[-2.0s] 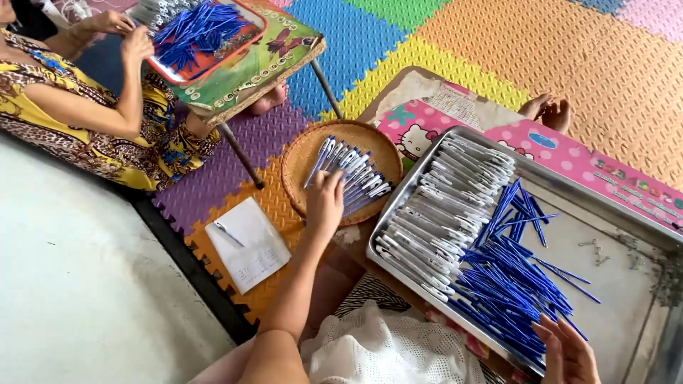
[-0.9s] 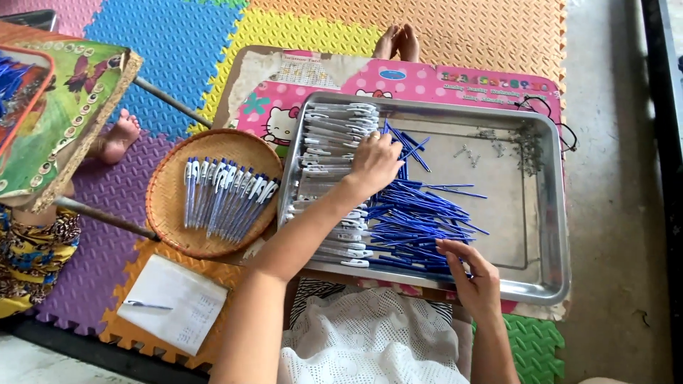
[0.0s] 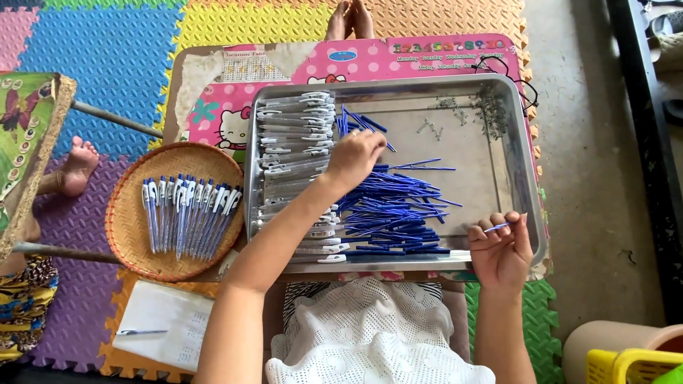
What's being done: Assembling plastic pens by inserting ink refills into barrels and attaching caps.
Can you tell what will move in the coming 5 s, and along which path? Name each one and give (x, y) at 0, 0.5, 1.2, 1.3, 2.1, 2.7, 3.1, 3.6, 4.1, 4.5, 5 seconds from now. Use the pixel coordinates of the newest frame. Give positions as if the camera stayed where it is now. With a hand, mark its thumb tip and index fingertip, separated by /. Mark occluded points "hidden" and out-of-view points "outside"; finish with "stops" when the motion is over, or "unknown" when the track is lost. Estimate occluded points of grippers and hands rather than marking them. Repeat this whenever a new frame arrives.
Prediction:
blue ink refill: (497, 227) (488, 231) (487, 224) (471, 230) (412, 253) (416, 240) (416, 240) (424, 234) (398, 249) (398, 237) hidden
clear pen barrel with white clip: hidden hidden hidden hidden hidden hidden hidden (253, 221) (298, 220) (334, 233) (361, 256)
left hand: (383, 150)/(385, 146) (427, 126)/(434, 130) (438, 209)/(444, 197) (411, 239)/(418, 228) (395, 263)/(394, 247) (335, 245)/(338, 231) (311, 244)/(312, 234) (233, 212)/(201, 186) (268, 206)/(252, 186) (306, 231)/(286, 220) (357, 272)/(360, 266)
right hand: (524, 219)/(514, 220) (514, 220)/(506, 225) (509, 224)/(490, 219) (488, 231)/(471, 224) (436, 249)/(419, 247) (431, 237)/(425, 234) (432, 237)/(425, 235) (438, 234)/(422, 231) (404, 254)/(387, 247) (399, 241)/(383, 238) (372, 251)/(370, 224)

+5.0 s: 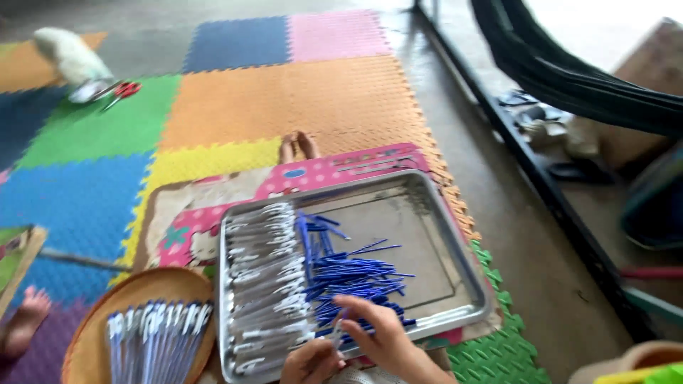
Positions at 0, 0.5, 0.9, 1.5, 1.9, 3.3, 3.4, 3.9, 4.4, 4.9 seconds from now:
clear pen barrel with white clip: (336, 336) (325, 333) (327, 337) (313, 336) (321, 333) (335, 323) (340, 323) (347, 335) (347, 336) (345, 318)
blue pen push cap: hidden hidden hidden hidden hidden (372, 259) (374, 272) (366, 290) (356, 300) (347, 284)
left hand: (338, 358)/(339, 351) (332, 353)/(336, 345) (333, 355)/(338, 345) (320, 358)/(325, 345) (328, 349)/(331, 343) (341, 343)/(342, 333) (343, 345)/(346, 334) (344, 350)/(347, 337) (350, 365)/(354, 352) (350, 361)/(353, 342)
right hand: (342, 324)/(336, 299) (391, 289)/(387, 267) (388, 295)/(389, 294) (408, 284)/(409, 280) (370, 254)/(368, 251) (377, 271)/(367, 239) (377, 282)/(366, 254) (375, 287)/(368, 276) (363, 298)/(351, 290) (353, 294)/(335, 276)

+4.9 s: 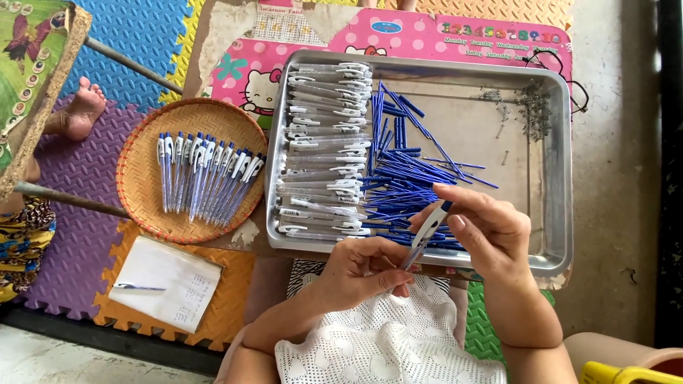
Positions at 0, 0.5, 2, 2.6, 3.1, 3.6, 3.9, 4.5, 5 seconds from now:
clear pen barrel with white clip: (423, 239) (430, 239) (395, 235) (248, 167) (204, 158) hidden hidden hidden hidden
left hand: (408, 280)/(417, 262) (411, 279)/(419, 261) (377, 246)/(382, 238) (257, 175)/(250, 164) (231, 168)/(213, 149) (417, 168)/(430, 156) (487, 149)/(499, 133) (433, 130)/(431, 136) (409, 117)/(414, 118)
right hand: (449, 219)/(433, 190) (466, 206)/(444, 196) (415, 217)/(382, 223) (440, 211)/(454, 177) (444, 205)/(449, 179) (420, 193)/(415, 182) (427, 194)/(425, 182) (503, 140)/(504, 129) (473, 148)/(463, 132)

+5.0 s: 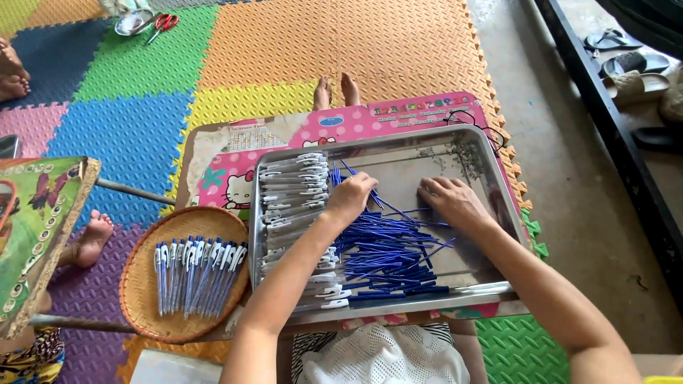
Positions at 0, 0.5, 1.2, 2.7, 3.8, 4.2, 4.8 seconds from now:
blue ink refill: (382, 201) (389, 206) (393, 201) (430, 317) (394, 282) (429, 272) hidden
clear pen barrel with white clip: hidden hidden hidden hidden (295, 254) (377, 299) (358, 320)
left hand: (372, 188)/(377, 187) (390, 194)/(386, 189) (304, 223)/(305, 219) (370, 305)/(371, 285) (290, 261)/(273, 232) (348, 338)/(358, 305) (354, 326)/(368, 318)
right hand: (431, 202)/(418, 191) (387, 197)/(385, 191) (407, 207)/(407, 199) (434, 301)/(426, 308) (389, 287)/(377, 277) (414, 278)/(402, 277) (361, 326)/(348, 303)

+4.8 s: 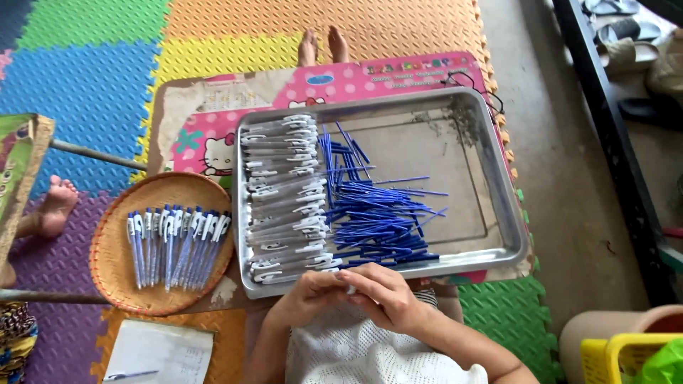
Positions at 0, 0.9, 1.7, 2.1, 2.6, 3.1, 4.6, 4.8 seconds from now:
clear pen barrel with white clip: (350, 289) (343, 277) (342, 275) (346, 278) (345, 279) (335, 230) (356, 259) (350, 268)
blue pen push cap: hidden hidden hidden hidden (362, 190) (374, 230) (369, 210) (364, 218)
left hand: (345, 294)/(359, 286) (342, 294)/(354, 284) (343, 292)/(355, 285) (344, 295)/(357, 288) (346, 294)/(357, 285) (344, 238)/(350, 217) (362, 282)/(378, 259) (358, 287)/(376, 267)
right hand: (354, 296)/(342, 274) (420, 181)/(414, 173) (380, 206)/(379, 195) (370, 202)/(365, 196) (356, 203)/(349, 198) (388, 235)/(377, 226) (385, 214)/(365, 190) (391, 218)/(365, 206)

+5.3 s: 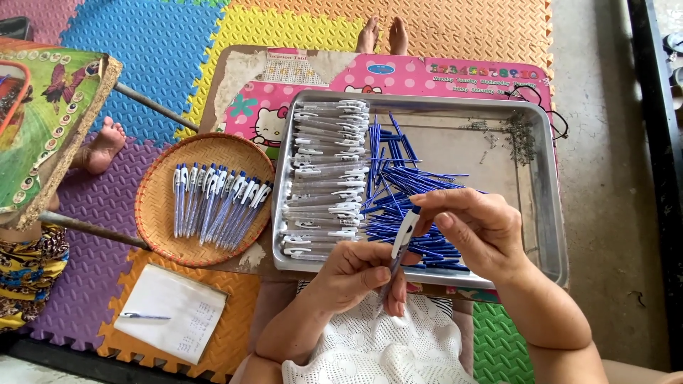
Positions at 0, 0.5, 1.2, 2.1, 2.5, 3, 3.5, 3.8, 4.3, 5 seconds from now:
clear pen barrel with white clip: (399, 250) (404, 226) (409, 269) (178, 190) (170, 184) (171, 195) stops
blue pen push cap: (415, 209) (411, 207) (430, 251) hidden hidden hidden hidden hidden hidden hidden
blue ink refill: hidden hidden hidden hidden hidden hidden hidden hidden (436, 212) outside
left hand: (391, 275)/(414, 260) (392, 254)/(404, 230) (389, 275)/(407, 253) (191, 202)/(183, 186) (187, 196)/(177, 179) (361, 161)/(373, 151) (377, 161)/(385, 160) (376, 160)/(386, 156) (443, 223)/(434, 168) (437, 140)/(430, 123)
right hand: (444, 217)/(416, 203) (397, 244)/(390, 191) (416, 252)/(393, 254) (464, 229)/(457, 222) (454, 238)/(444, 227) (454, 243)/(446, 230) (455, 239)/(445, 230) (450, 240)/(441, 229) (427, 251)/(443, 229) outside

